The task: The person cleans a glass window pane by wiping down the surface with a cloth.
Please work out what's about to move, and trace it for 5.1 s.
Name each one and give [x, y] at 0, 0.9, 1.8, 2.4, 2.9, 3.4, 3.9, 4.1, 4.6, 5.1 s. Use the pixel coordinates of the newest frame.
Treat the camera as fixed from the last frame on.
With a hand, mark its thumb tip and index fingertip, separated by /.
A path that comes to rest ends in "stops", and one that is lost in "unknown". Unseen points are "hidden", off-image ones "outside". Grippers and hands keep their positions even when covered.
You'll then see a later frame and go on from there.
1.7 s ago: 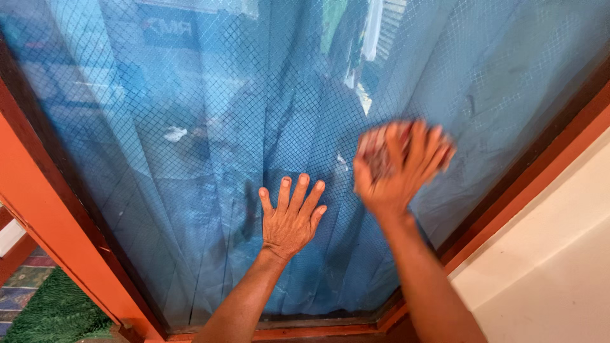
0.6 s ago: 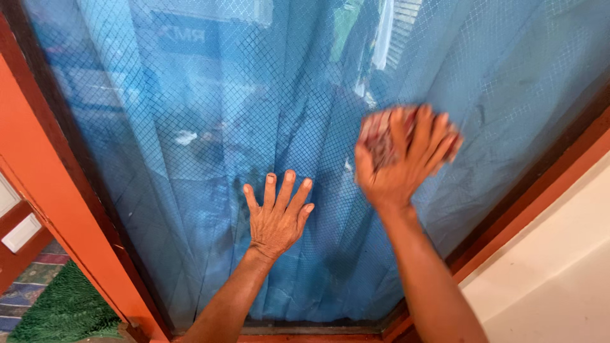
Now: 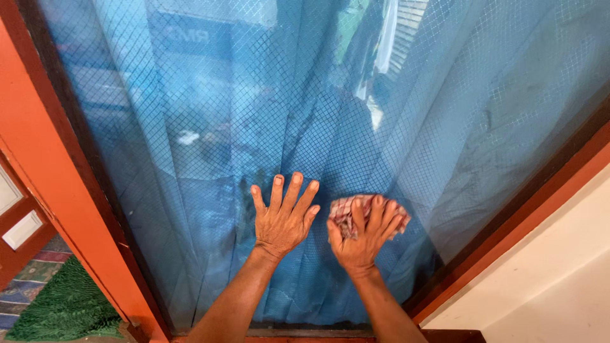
red and white checkered cloth: [368, 216] [367, 205] [372, 196] [420, 124] [388, 218] [418, 139] [353, 207] [369, 161] [346, 215] [389, 155]
left hand: [317, 207]/[314, 182] [317, 207]/[314, 182] [312, 202]/[314, 183] [311, 205]/[306, 179] [309, 206]/[300, 181] [309, 208]/[306, 186] [288, 183]/[287, 155] [283, 187]/[282, 160] [285, 192]/[284, 165] [282, 196]/[279, 167]
right hand: [332, 217]/[358, 197] [330, 210]/[358, 186] [334, 200]/[363, 177] [366, 134]/[407, 101] [349, 213]/[366, 197] [373, 138]/[399, 121] [334, 208]/[361, 191] [353, 166]/[385, 142] [323, 215]/[349, 196] [347, 163]/[372, 134]

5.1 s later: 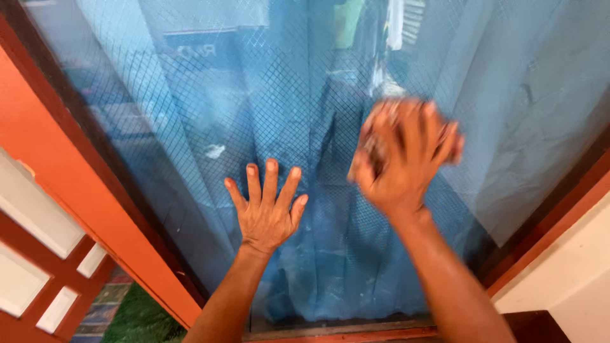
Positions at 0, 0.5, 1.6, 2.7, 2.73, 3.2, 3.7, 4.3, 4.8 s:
red and white checkered cloth: [402, 139] [400, 121] [369, 211] [371, 127] [373, 113] [351, 195] [352, 104] [334, 203] [329, 145]
left hand: [304, 196]/[296, 168] [301, 196]/[289, 166] [302, 195]/[292, 167] [277, 198]/[264, 171] [277, 198]/[264, 171] [275, 201]/[261, 173] [274, 203]/[260, 176] stops
right hand: [361, 154]/[381, 121] [352, 140]/[368, 104] [332, 219]/[341, 196] [328, 145]/[344, 105] [328, 132]/[346, 91] [311, 204]/[328, 178] [302, 125]/[326, 82] [296, 211]/[309, 187] [288, 158]/[312, 119]

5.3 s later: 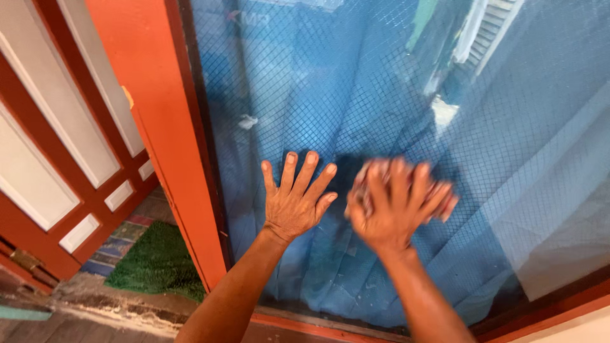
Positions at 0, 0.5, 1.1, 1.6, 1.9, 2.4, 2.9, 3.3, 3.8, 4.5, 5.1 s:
red and white checkered cloth: [398, 191] [384, 194] [395, 123] [346, 212] [355, 169] [342, 195] [355, 134] [318, 167] [324, 168] [304, 180] [315, 85]
left hand: [335, 192]/[332, 163] [301, 179]/[295, 152] [298, 183]/[294, 155] [295, 184]/[291, 156] [294, 186]/[291, 157] [294, 185]/[291, 157] [289, 183]/[287, 159] [299, 205]/[298, 180] [357, 201]/[341, 163] [339, 186]/[309, 159] [358, 96]/[322, 52]
right hand: [359, 188]/[380, 161] [346, 193]/[370, 171] [347, 125]/[384, 91] [311, 207]/[335, 189] [320, 165]/[346, 140] [311, 191]/[331, 170] [309, 138]/[336, 106] [292, 200]/[322, 145] [378, 228]/[384, 177] [387, 181]/[407, 151] [385, 180]/[409, 155]

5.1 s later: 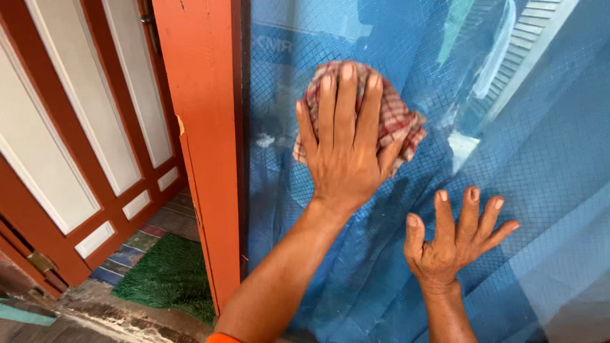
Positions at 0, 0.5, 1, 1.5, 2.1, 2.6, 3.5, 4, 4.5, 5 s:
red and white checkered cloth: [356, 119] [308, 226] [302, 136] [289, 238] [299, 140] [297, 200] [305, 174] [307, 186] [322, 155] [318, 197]
left hand: [399, 133]/[367, 89] [335, 231]/[320, 206] [335, 147]/[312, 108] [309, 246]/[295, 222] [327, 147]/[303, 116] [323, 203]/[301, 175] [327, 179]/[304, 148] [333, 185]/[308, 156] [351, 161]/[324, 125] [346, 201]/[324, 171]
right hand: [415, 214]/[440, 191] [414, 217]/[445, 194] [420, 219]/[450, 194] [418, 223]/[453, 198] [417, 230]/[443, 207] [416, 235]/[441, 209] [416, 235]/[440, 209] stops

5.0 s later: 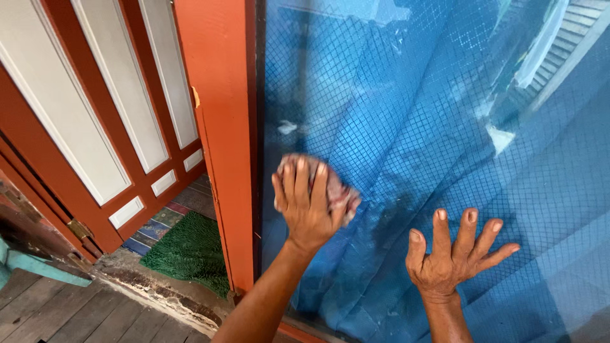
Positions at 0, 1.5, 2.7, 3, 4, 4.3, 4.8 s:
red and white checkered cloth: [315, 189] [347, 123] [351, 205] [361, 155] [362, 196] [411, 118] [377, 228]
left hand: [342, 194]/[322, 164] [380, 128]/[350, 88] [384, 214]/[354, 182] [390, 162]/[364, 124] [390, 201]/[366, 169] [449, 129]/[417, 85] [403, 231]/[377, 206]
right hand: [416, 231]/[439, 208] [468, 229]/[501, 207] [461, 227]/[494, 206] [462, 228]/[494, 206] [463, 226]/[490, 203] [467, 227]/[489, 202] [468, 228]/[490, 199]

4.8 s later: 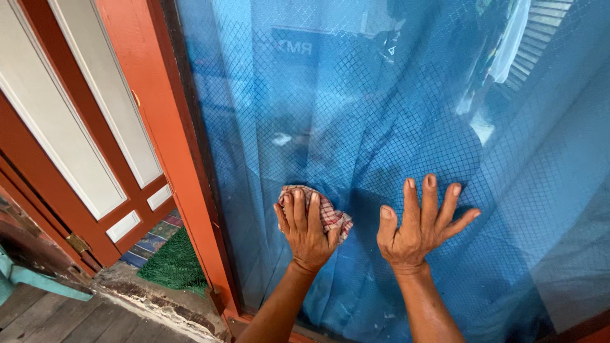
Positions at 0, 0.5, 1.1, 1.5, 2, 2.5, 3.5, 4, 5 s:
red and white checkered cloth: [314, 213] [339, 116] [319, 219] [344, 124] [330, 203] [367, 154] [387, 187] [400, 175] [416, 188]
left hand: [338, 215]/[313, 192] [373, 126]/[346, 90] [342, 230]/[331, 204] [374, 137]/[358, 100] [354, 214]/[340, 187] [399, 160]/[372, 125] [412, 189]/[388, 161] [427, 181]/[404, 147] [445, 200]/[426, 169]
right hand: [387, 206]/[409, 179] [388, 210]/[409, 184] [396, 210]/[413, 193] [448, 226]/[476, 212] [466, 231]/[497, 211] [463, 229]/[498, 205] [470, 226]/[499, 200] [471, 229]/[497, 203] [480, 236]/[500, 208]

